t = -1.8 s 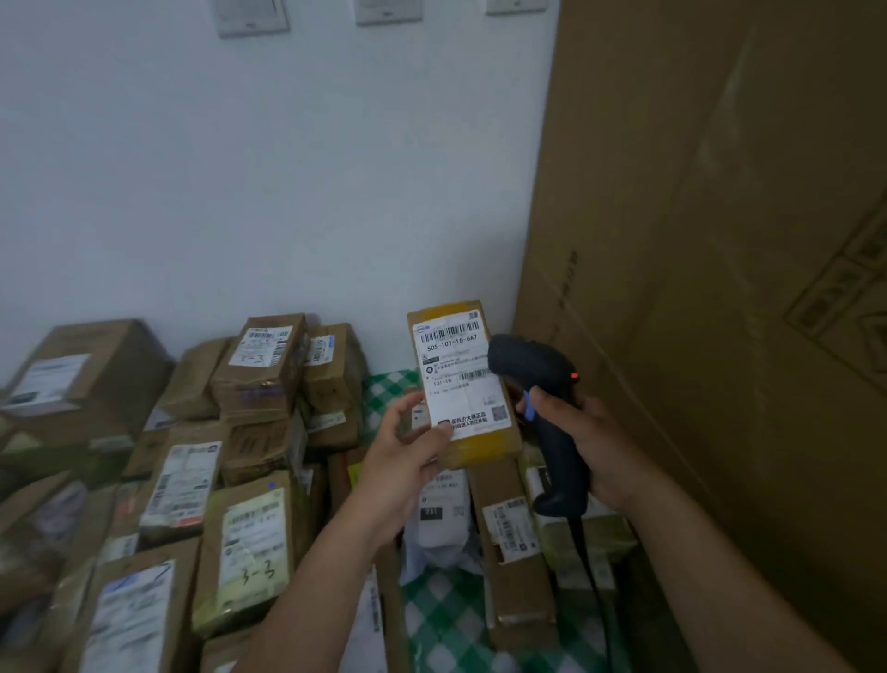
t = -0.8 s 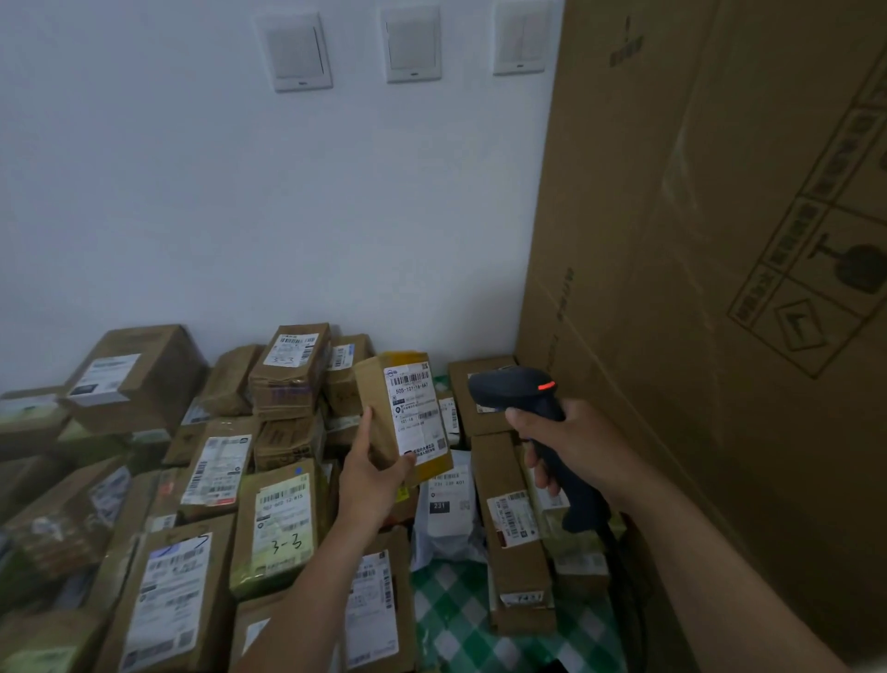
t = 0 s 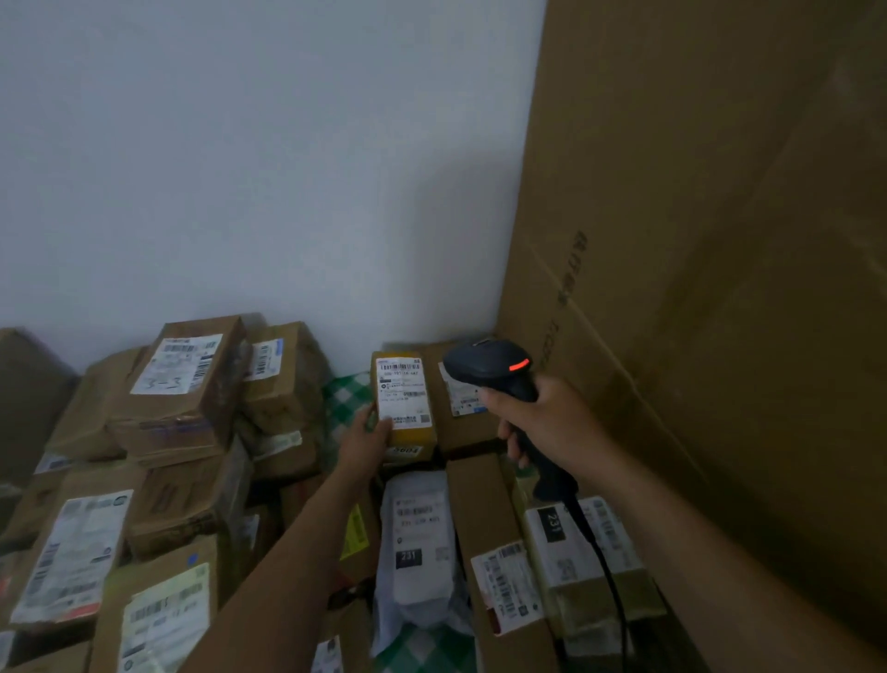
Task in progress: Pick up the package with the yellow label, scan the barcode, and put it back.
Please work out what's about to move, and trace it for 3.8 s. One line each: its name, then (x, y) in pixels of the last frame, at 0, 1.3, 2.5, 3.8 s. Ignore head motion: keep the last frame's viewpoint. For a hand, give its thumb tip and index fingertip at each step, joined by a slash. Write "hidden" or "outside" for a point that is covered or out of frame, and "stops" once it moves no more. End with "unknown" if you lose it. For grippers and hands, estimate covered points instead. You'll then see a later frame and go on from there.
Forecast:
black handheld barcode scanner: (499, 375) (457, 455) (543, 513) (526, 628)
brown box with yellow label and red tape: (344, 530) (331, 518) (387, 603) (226, 627)
left hand: (387, 421)/(380, 402) (386, 503)/(306, 482) (359, 619)/(286, 491) (217, 578)/(181, 491)
right hand: (479, 389)/(494, 410) (440, 476)/(456, 491) (509, 555)/(501, 529) outside

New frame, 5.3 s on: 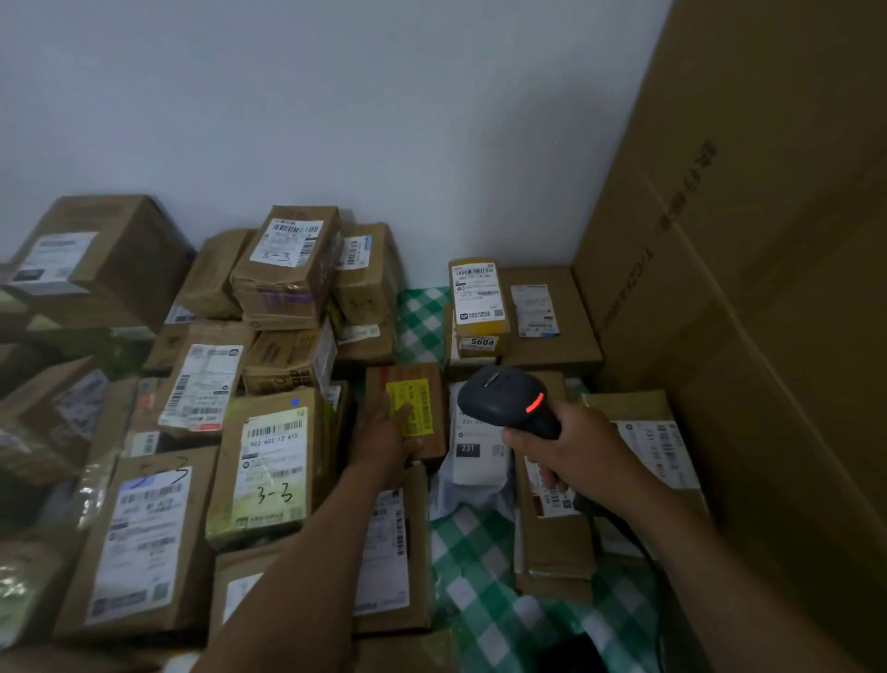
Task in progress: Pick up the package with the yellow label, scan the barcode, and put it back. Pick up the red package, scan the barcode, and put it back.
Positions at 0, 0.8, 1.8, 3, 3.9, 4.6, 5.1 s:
black handheld barcode scanner: (513, 405) (538, 490) (592, 525) (573, 639) (603, 574) (558, 563) (541, 602)
flat brown box with blue-marked white label: (387, 551) (388, 545) (448, 574) (351, 529) (416, 556) (439, 549) (426, 561)
left hand: (417, 440)/(402, 402) (437, 549)/(342, 493) (448, 590)/(384, 485) (336, 513)/(318, 419) (391, 551)/(356, 514) (412, 545)/(377, 494) (419, 606)/(400, 549)
right hand: (501, 430)/(515, 429) (526, 522)/(548, 536) (575, 560)/(540, 531) outside/(577, 652) (588, 627)/(601, 618) (549, 604)/(567, 608) (528, 636)/(549, 645)

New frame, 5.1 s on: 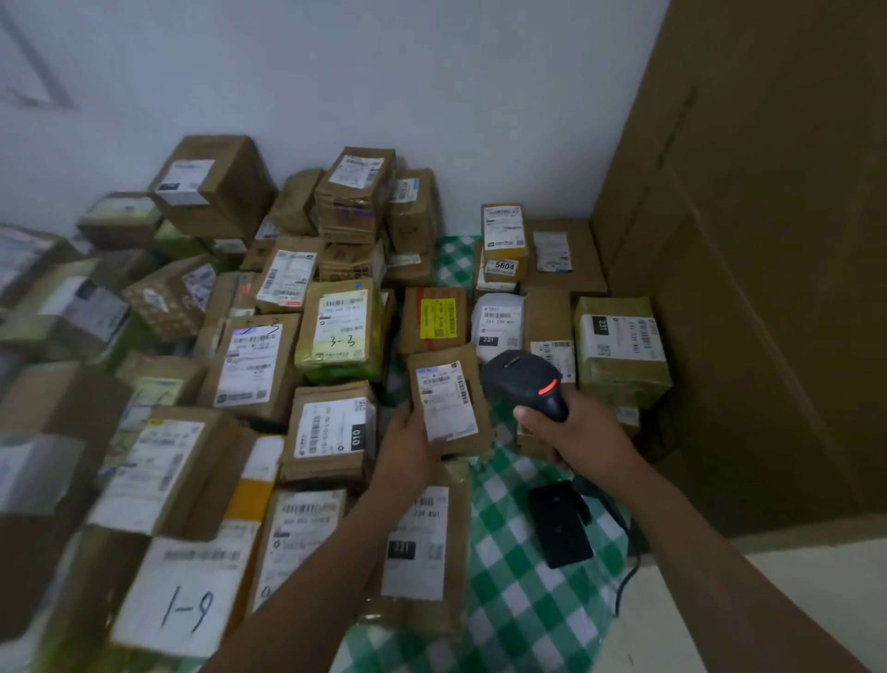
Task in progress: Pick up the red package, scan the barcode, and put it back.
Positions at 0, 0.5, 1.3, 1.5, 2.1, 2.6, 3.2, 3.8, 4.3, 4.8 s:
black handheld barcode scanner: (527, 386) (540, 454) (551, 559) (608, 573) (629, 629) outside (653, 624) (589, 600) (468, 578) (342, 539)
taped brown box labelled 231: (419, 544) (414, 557) (443, 627) (482, 659) (396, 644) (392, 626) (462, 617) (473, 568) (472, 577) (472, 577)
green-taped box marked 4-3: (302, 544) (302, 544) (302, 544) (302, 544) (302, 544) (302, 544) (302, 544) (302, 544) (258, 666) (157, 652)
left hand: (441, 433)/(428, 400) (487, 555)/(400, 484) (468, 581)/(404, 514) (461, 598)/(432, 511) (410, 606)/(322, 493) (404, 602)/(308, 499) (444, 614)/(391, 515) (440, 560)/(444, 535) (344, 601)/(259, 580) (299, 591)/(234, 534)
right hand: (517, 409)/(529, 410) (526, 479)/(547, 496) (535, 579)/(528, 567) (586, 595)/(570, 591) (602, 655)/(603, 653) outside (629, 656)/(628, 654) (570, 627)/(586, 645) (450, 610)/(466, 624) (317, 563)/(329, 580)

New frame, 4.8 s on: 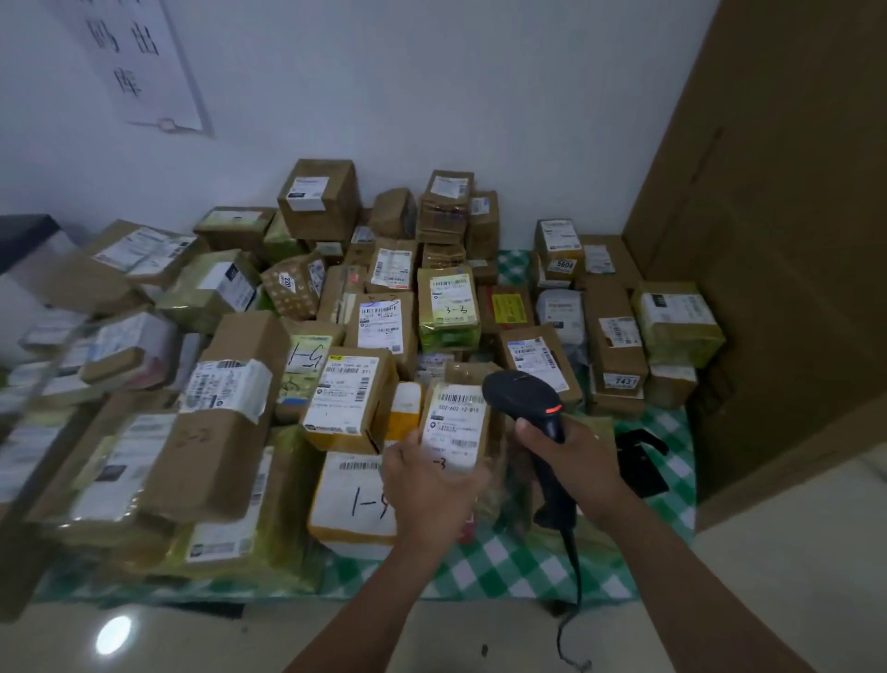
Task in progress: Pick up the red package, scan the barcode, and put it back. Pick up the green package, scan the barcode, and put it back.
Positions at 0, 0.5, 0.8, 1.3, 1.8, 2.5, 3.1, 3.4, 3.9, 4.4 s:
black handheld barcode scanner: (528, 404) (548, 380) (541, 372) (582, 363) (593, 366) (627, 420) (639, 440) (611, 437) (580, 443) (561, 409)
green-taped box marked 4-3: (459, 430) (463, 403) (443, 383) (438, 371) (468, 389) (552, 473) (562, 484) (566, 508) stops
red box with white label: hidden (448, 487) (448, 487) (448, 487) (448, 487) (448, 487) (448, 487) (448, 487) (455, 483) (488, 431)
left hand: (482, 458)/(415, 428) (465, 445)/(444, 405) (447, 425)/(437, 410) (455, 413)/(434, 397) (475, 429)/(448, 417) (537, 494)/(509, 481) (536, 509)/(519, 479) (516, 503)/(498, 470) (486, 513)/(411, 485) (505, 476)/(464, 449)
right hand: (513, 419)/(516, 438) (532, 392)/(528, 393) (522, 393)/(526, 401) (569, 378)/(584, 417) (580, 383)/(578, 394) (613, 435)/(613, 448) (626, 453)/(624, 471) (599, 451)/(609, 477) (570, 463)/(581, 481) (550, 430)/(539, 429)

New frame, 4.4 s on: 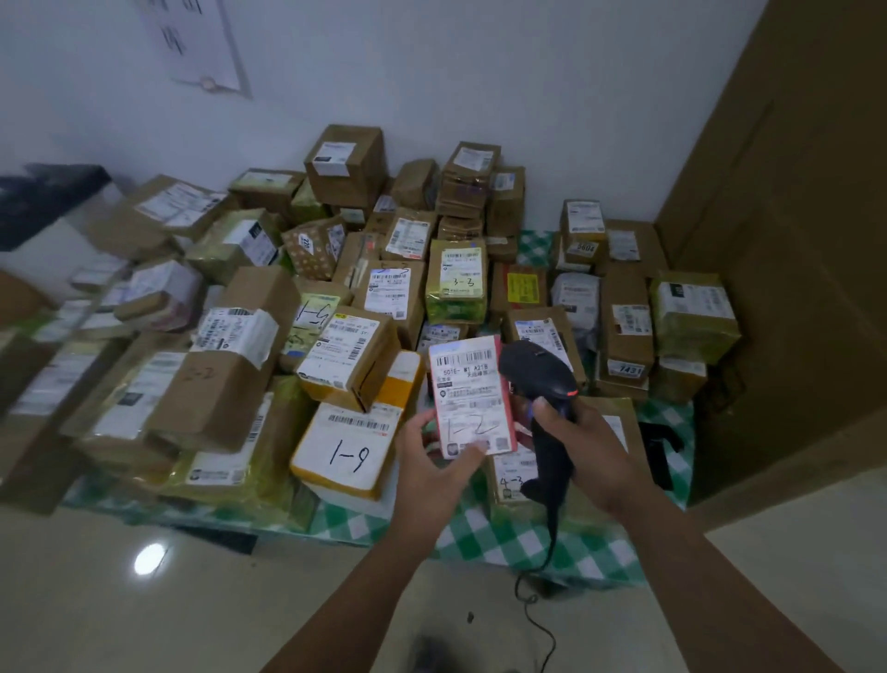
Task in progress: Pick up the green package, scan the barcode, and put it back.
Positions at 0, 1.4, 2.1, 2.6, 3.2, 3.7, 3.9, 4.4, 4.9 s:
black handheld barcode scanner: (542, 382) (560, 347) (619, 366) (619, 364) (587, 319) (568, 307) (567, 318) (570, 325) (629, 283)
red box with white label: (470, 397) (436, 356) (526, 433) (531, 451) stops
brown box labelled 010: (490, 373) (490, 373) (490, 373) (490, 373) (484, 355) (481, 313) (474, 316) (472, 319) (513, 309)
left hand: (481, 441)/(445, 412) (458, 395)/(408, 363) (527, 468)/(521, 450) (507, 413)/(498, 409) (493, 381)/(455, 364) (472, 293)/(449, 288) (466, 289)/(445, 286) (465, 292)/(444, 285) (497, 287)/(493, 316)
right hand: (527, 400)/(518, 399) (546, 360)/(549, 386) (603, 387)/(605, 383) (607, 386)/(612, 395) (574, 337)/(584, 349) (558, 329)/(573, 337) (558, 339)/(565, 334) (566, 345)/(571, 344) (614, 297)/(617, 335)

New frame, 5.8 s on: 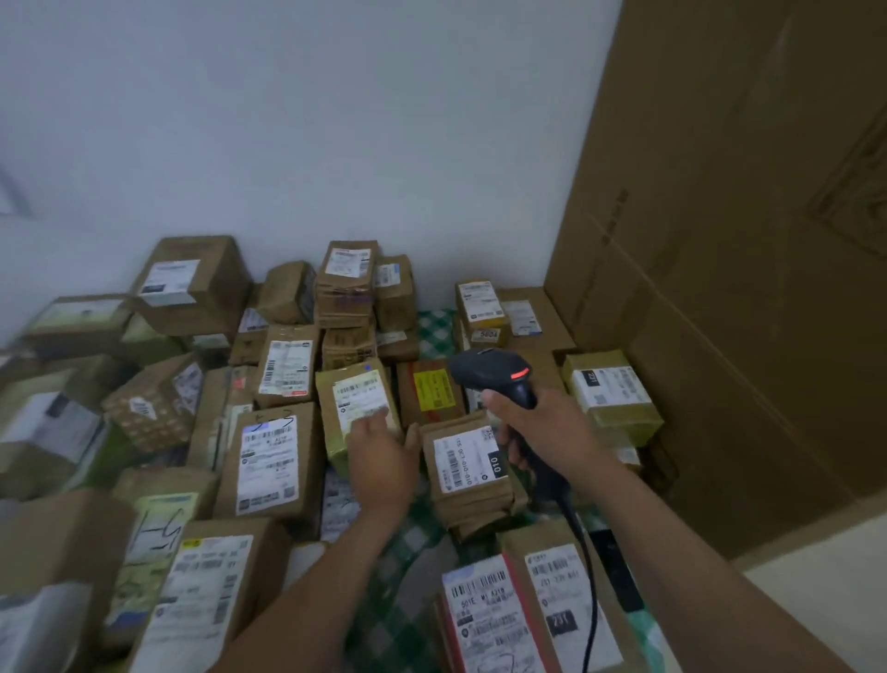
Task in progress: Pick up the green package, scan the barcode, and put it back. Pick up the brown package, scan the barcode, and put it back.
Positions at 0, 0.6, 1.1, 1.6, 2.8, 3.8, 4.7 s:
black handheld barcode scanner: (498, 377) (456, 359) (469, 347) (473, 355) (471, 372) (530, 397) (483, 406)
green-taped box marked 3-3: (358, 407) (361, 404) (385, 358) (374, 380) (348, 390) (492, 438) (471, 446)
left hand: (411, 428)/(386, 420) (397, 415)/(318, 400) (405, 385)/(331, 359) (382, 413)/(321, 369) (370, 415)/(297, 385) (471, 443)/(468, 433) (396, 495)/(334, 477)
right hand: (484, 392)/(496, 412) (443, 373)/(454, 398) (461, 360)/(449, 367) (460, 371)/(459, 388) (460, 388)/(471, 412) (515, 408)/(522, 432) (467, 425)/(491, 441)

